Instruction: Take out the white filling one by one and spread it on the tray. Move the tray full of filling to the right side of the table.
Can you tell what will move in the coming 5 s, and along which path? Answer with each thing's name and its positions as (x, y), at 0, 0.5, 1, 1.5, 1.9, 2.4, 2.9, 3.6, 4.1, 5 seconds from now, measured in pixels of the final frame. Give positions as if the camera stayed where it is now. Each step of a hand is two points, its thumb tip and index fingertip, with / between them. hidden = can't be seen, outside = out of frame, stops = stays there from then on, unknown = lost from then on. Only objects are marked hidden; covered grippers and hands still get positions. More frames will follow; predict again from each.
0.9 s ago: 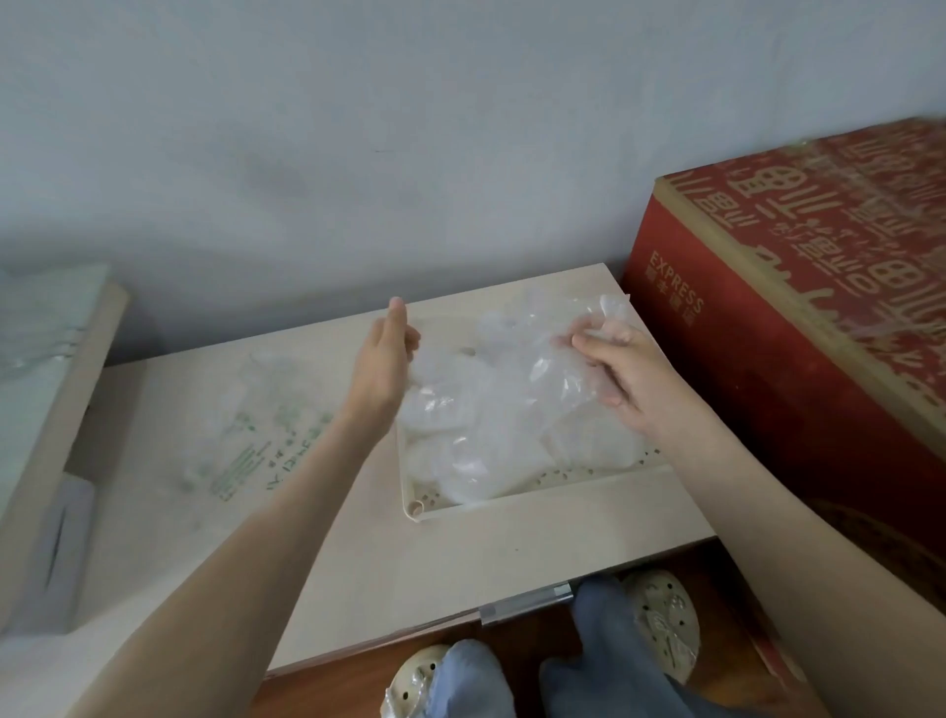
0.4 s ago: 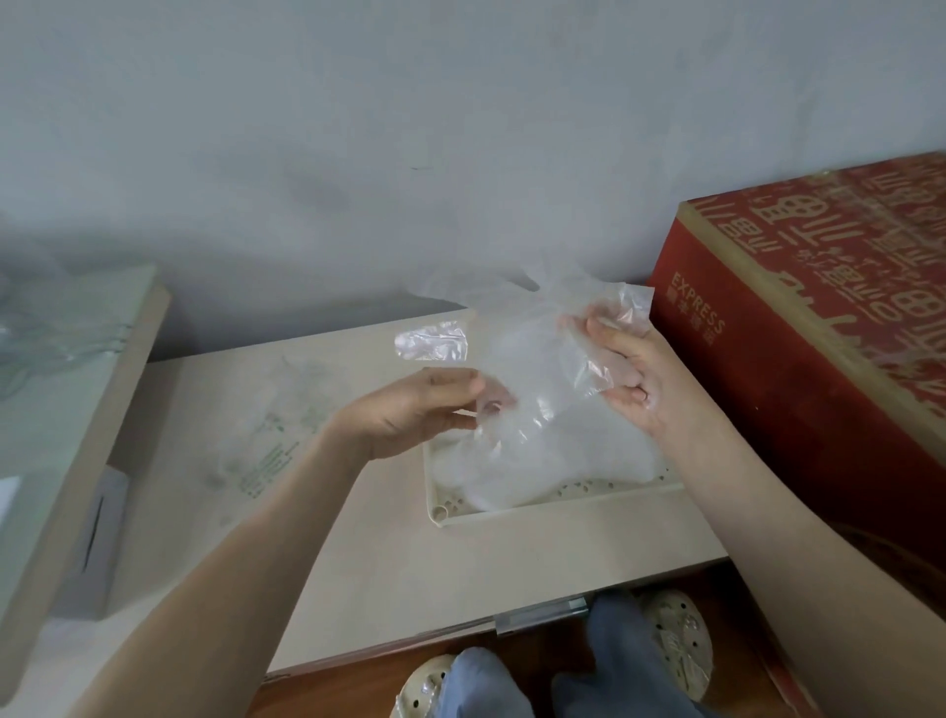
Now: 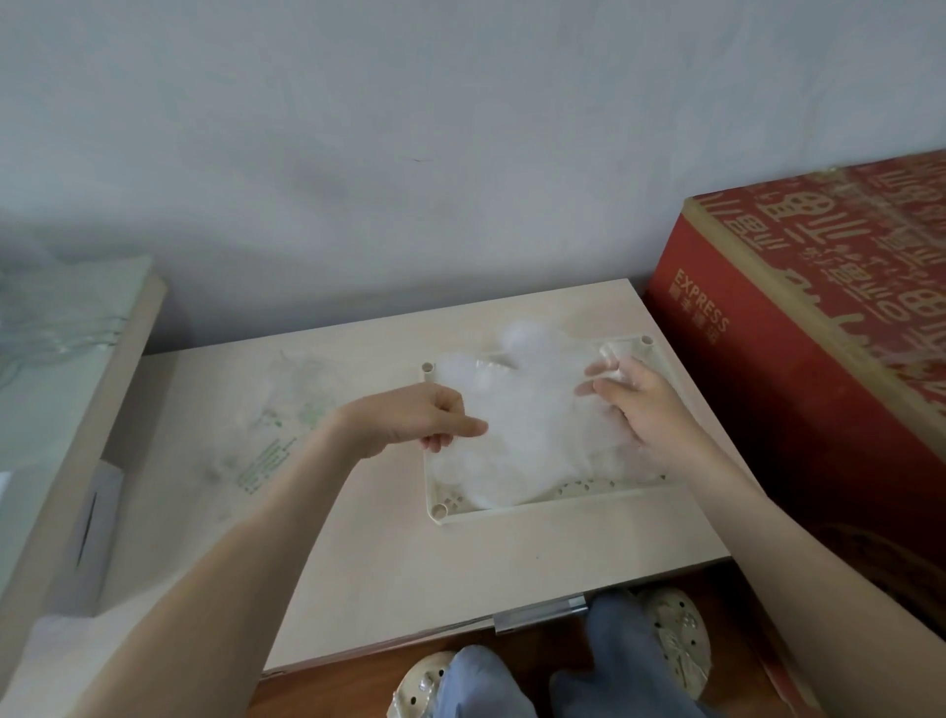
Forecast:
translucent white plastic glove: (529, 407) (539, 408) (530, 417) (548, 420) (537, 416) (541, 401) (554, 353) (589, 354) stops
cream perforated plastic tray: (556, 429) (556, 429) (556, 429) (556, 429) (561, 429) (552, 420) (561, 381) (592, 371) stops
clear plastic bag with green print: (278, 438) (278, 438) (278, 438) (278, 438) (278, 438) (278, 438) (278, 438) (278, 438) (278, 438) (279, 340)
left hand: (488, 429)/(448, 426) (554, 436)/(534, 375) (542, 438)/(523, 378) (537, 412)/(516, 368) (394, 435)/(399, 453) (414, 412)/(424, 417) (514, 431)/(483, 411) (509, 403)/(504, 379) (412, 420)/(371, 391) (238, 390)/(243, 379)
right hand: (601, 383)/(591, 375) (598, 381)/(602, 404) (545, 413)/(537, 376) (593, 389)/(605, 358) (663, 403)/(675, 375) (689, 422)/(691, 433) (673, 423)/(690, 404) (688, 444)/(682, 457) (600, 396)/(604, 403) (280, 337)/(262, 366)

